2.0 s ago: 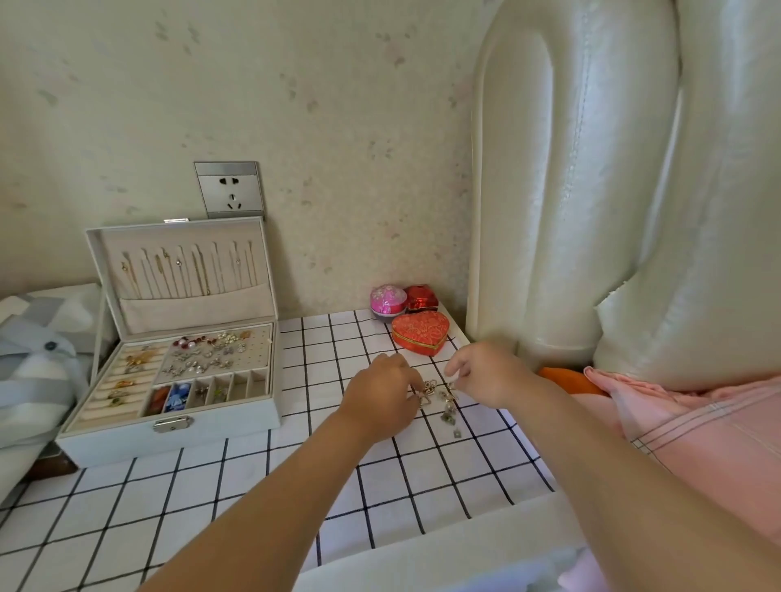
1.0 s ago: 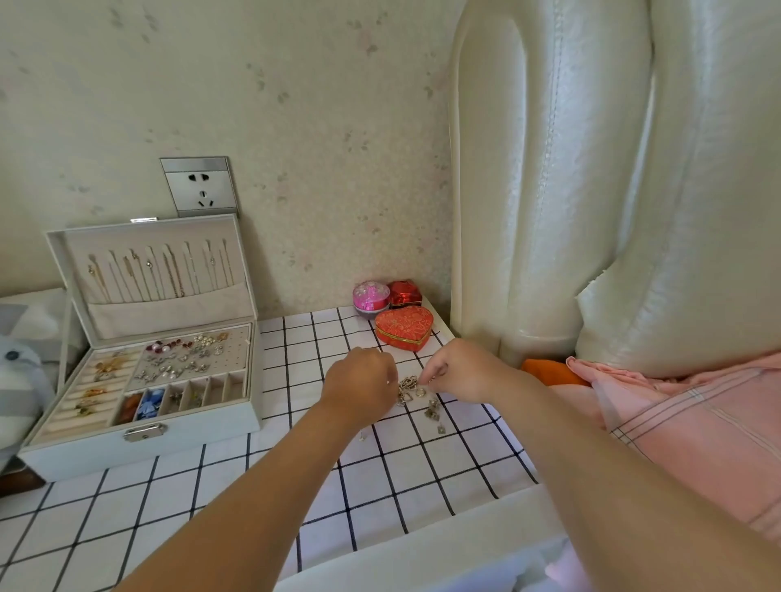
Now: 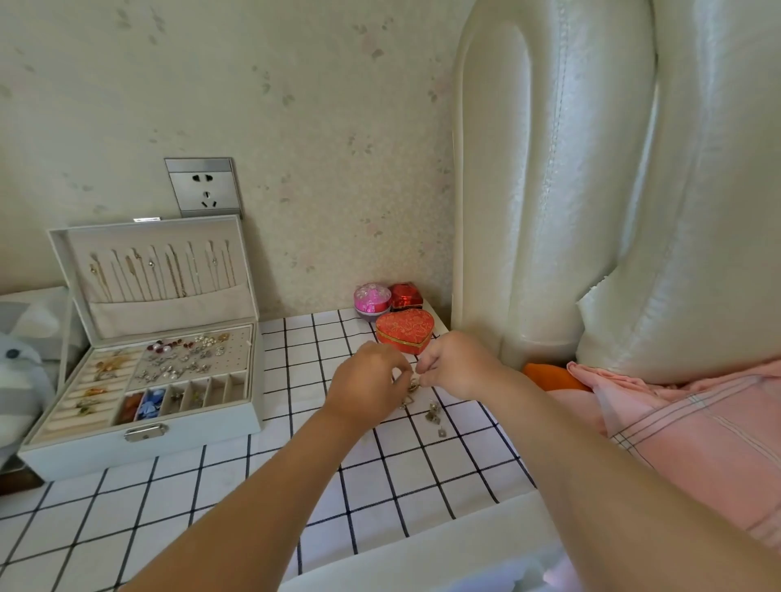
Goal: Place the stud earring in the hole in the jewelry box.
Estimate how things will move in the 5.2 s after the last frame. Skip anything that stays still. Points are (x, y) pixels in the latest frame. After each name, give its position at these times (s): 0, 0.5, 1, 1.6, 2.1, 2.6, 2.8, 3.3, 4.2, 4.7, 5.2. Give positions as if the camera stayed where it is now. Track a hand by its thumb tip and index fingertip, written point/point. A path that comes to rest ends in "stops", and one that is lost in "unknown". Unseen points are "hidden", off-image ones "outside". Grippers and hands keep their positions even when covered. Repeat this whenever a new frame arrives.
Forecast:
gold heart-shaped earring: (407, 392) (407, 392) (407, 392) (407, 392) (407, 392) (407, 392) (407, 392) (407, 392) (395, 381) (390, 362) (373, 380)
small silver earring: (404, 373) (251, 358) (214, 375) (221, 365) (230, 388) (216, 392) (211, 394) (197, 398) stops
left hand: (409, 367)/(412, 368) (257, 359)/(262, 351) (204, 380)/(210, 370) (218, 371)/(222, 363) (226, 392)/(231, 382) (224, 398)/(225, 378) (224, 396)/(228, 371) (346, 383)/(353, 368) (377, 389)/(384, 373) (397, 368)/(393, 367) (380, 379)/(380, 380)
right hand: (418, 382)/(413, 374) (279, 368)/(278, 362) (229, 381)/(228, 386) (220, 360)/(219, 364) (233, 379)/(231, 387) (239, 388)/(229, 410) (254, 368)/(238, 372) (400, 364)/(383, 362) (403, 375)/(403, 384) (390, 362)/(389, 358) (408, 419)/(402, 405)

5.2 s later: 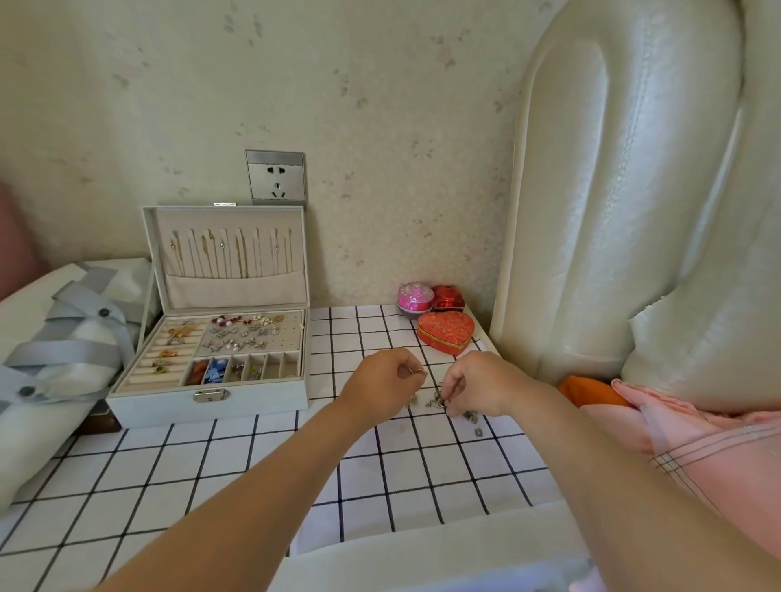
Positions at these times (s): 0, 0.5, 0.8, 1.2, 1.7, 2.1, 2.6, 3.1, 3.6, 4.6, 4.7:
gold heart-shaped earring: (412, 375) (403, 389) (363, 363) (275, 341) (238, 322) (252, 318) (261, 340) (263, 359) hidden hidden hidden
gold heart-shaped earring: (439, 400) (430, 375) (394, 343) (322, 334) (288, 326) hidden hidden hidden (286, 339) (278, 323) (277, 325)
left hand: (423, 373)/(423, 374) (409, 362)/(410, 370) (369, 340)/(372, 347) (280, 320)/(284, 327) (237, 312)/(240, 310) (249, 313)/(254, 309) (253, 339)/(258, 332) (255, 368)/(271, 354) (259, 366)/(270, 343) (257, 322)/(265, 307) (252, 319)/(257, 311)
right hand: (446, 415)/(441, 401) (432, 368)/(428, 372) (392, 331)/(389, 337) (315, 322)/(312, 325) (277, 322)/(273, 318) (254, 315)/(243, 318) (267, 338)/(266, 341) (270, 365)/(272, 362) (282, 336)/(275, 344) (262, 311)/(257, 314) (261, 312)/(258, 315)

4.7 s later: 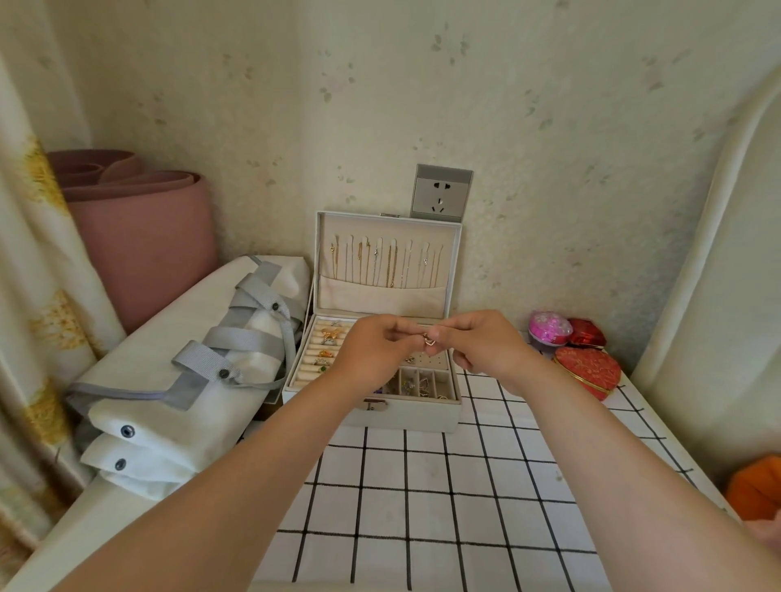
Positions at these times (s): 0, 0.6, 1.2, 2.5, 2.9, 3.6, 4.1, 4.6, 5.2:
gold heart-shaped earring: (430, 342) (437, 367) (426, 386) hidden hidden hidden hidden hidden hidden
tiny stud earring: (600, 443) (600, 443) (600, 443) (600, 443) (600, 443) (600, 443) (593, 441) (559, 405) (443, 347)
left hand: (423, 336)/(427, 328) (430, 375)/(429, 376) (419, 380)/(424, 371) (596, 435)/(601, 421) (579, 437)/(586, 431) (602, 419)/(603, 421) (563, 411)/(566, 413) (553, 400)/(557, 403) (428, 348)/(438, 349)
right hand: (430, 330)/(425, 332) (432, 355)/(430, 358) (420, 376)/(421, 380) (634, 433)/(612, 436) (645, 475)/(624, 460) (615, 420)/(607, 423) (601, 446)/(592, 442) (571, 398)/(564, 410) (452, 348)/(443, 347)

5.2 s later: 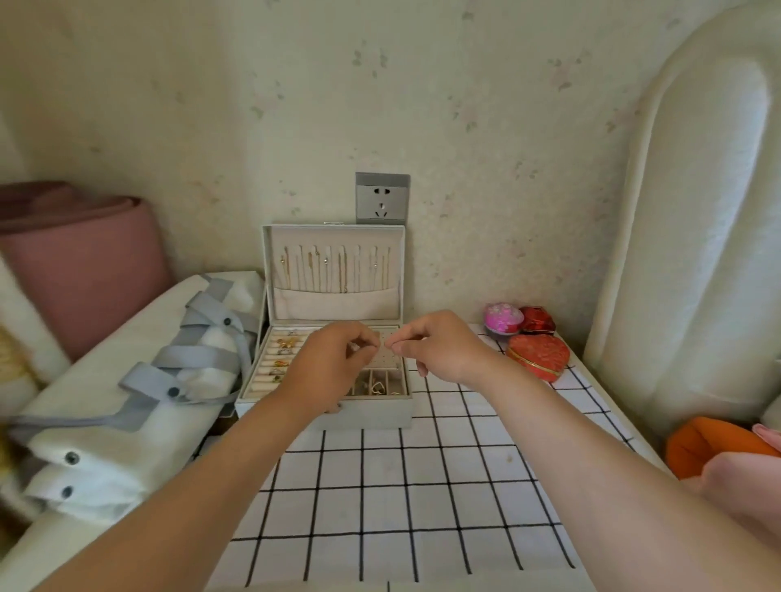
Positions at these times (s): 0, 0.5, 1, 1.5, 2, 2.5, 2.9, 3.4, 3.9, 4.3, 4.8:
tiny stud earring: (387, 345) (365, 365) (366, 331) (375, 349) (394, 354) (388, 375) (394, 380) hidden hidden hidden hidden
small gold stud earring: (511, 425) (511, 425) (511, 425) (511, 425) (511, 425) (511, 425) (511, 425) (511, 425) (511, 425) (515, 432) (495, 397)
dark metallic stud earring: (577, 450) (577, 450) (577, 450) (577, 450) (577, 450) (577, 450) (577, 450) (577, 450) (577, 450) (570, 452) (509, 399)
left hand: (373, 347)/(382, 348) (361, 340)/(372, 338) (365, 330)/(369, 327) (373, 333)/(377, 336) (366, 372)/(381, 373) (364, 365)/(379, 361) (375, 372)/(389, 373) (392, 368)/(402, 359) (515, 419)/(527, 413) (516, 428)/(522, 426) (498, 397)/(496, 399)
right hand: (396, 345)/(386, 345) (374, 368)/(364, 376) (363, 337)/(361, 328) (374, 349)/(374, 343) (393, 355)/(391, 355) (390, 371)/(387, 377) (398, 368)/(389, 375) (437, 357)/(422, 360) (572, 420)/(551, 417) (568, 456)/(562, 446) (514, 402)/(506, 394)

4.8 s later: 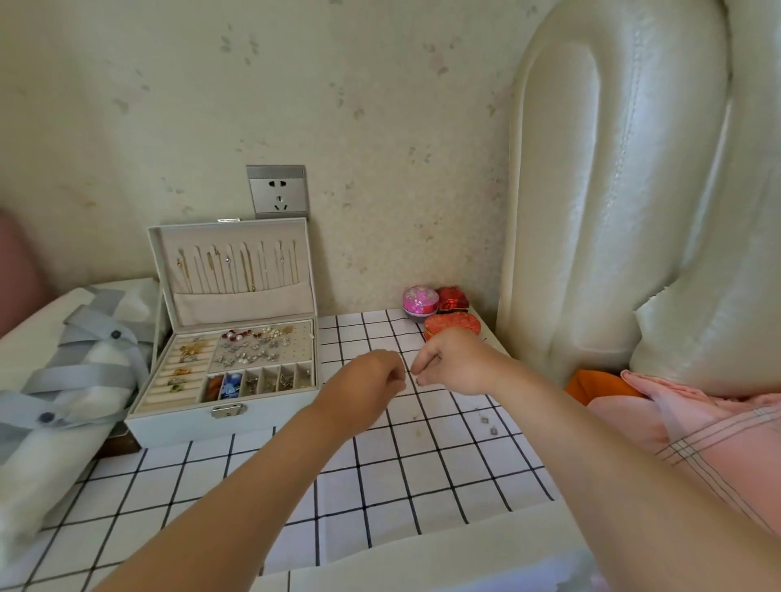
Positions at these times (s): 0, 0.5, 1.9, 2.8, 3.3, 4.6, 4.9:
gold heart-shaped earring: (286, 381) (286, 381) hidden (283, 368) (271, 339) (267, 332) (261, 335)
small gold stud earring: (402, 377) (280, 347) (287, 374) hidden hidden hidden hidden
dark metallic stud earring: (416, 377) (312, 342) (303, 356) (294, 354) (299, 367) hidden hidden
left hand: (402, 377)/(402, 379) (282, 350)/(282, 347) (286, 370)/(290, 371) (289, 344)/(281, 355) (268, 313)/(268, 323) (268, 336)/(273, 330) (263, 336)/(269, 336)
right hand: (418, 379)/(411, 372) (319, 337)/(305, 332) (305, 356)/(303, 352) (298, 353)/(294, 354) (305, 363)/(293, 364) (270, 319)/(266, 323) (263, 322)/(264, 324)

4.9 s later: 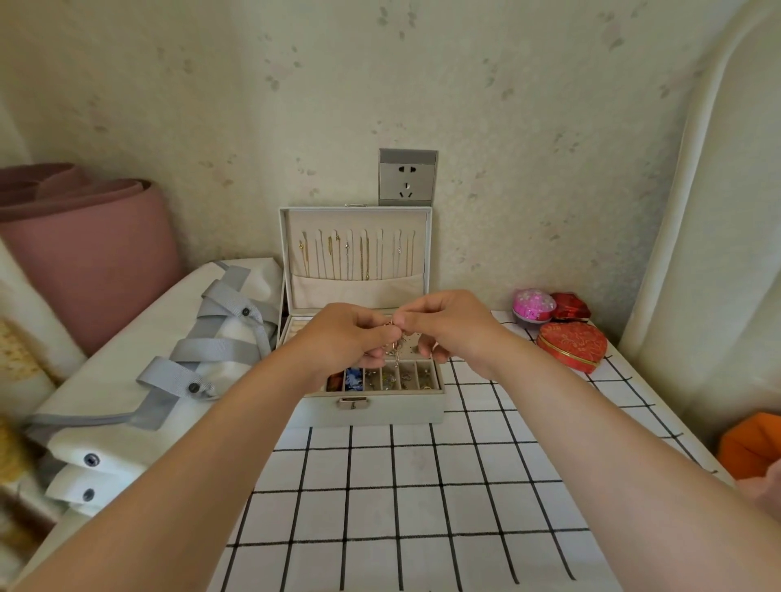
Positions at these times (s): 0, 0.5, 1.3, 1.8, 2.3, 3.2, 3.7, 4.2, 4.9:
gold heart-shaped earring: (394, 330) (380, 331) (380, 332) (391, 324) (394, 329) (417, 358) (412, 369) (408, 380) (408, 380)
gold heart-shaped earring: (394, 344) hidden hidden (391, 342) hidden hidden hidden (409, 383) (409, 383)
left hand: (399, 332)/(401, 332) (382, 340)/(383, 341) (382, 339)/(383, 337) (394, 324)/(396, 324) (397, 329)/(400, 331) (409, 367)/(419, 358) (423, 371)/(415, 380) (419, 344)/(424, 348) (393, 309)/(393, 308)
right hand: (397, 317)/(396, 318) (412, 364)/(409, 370) (411, 373)/(412, 377) (406, 376)/(406, 377) (408, 369)/(412, 381) (426, 342)/(425, 349) (433, 324)/(432, 329) (426, 330)/(426, 335) (420, 339)/(419, 344)

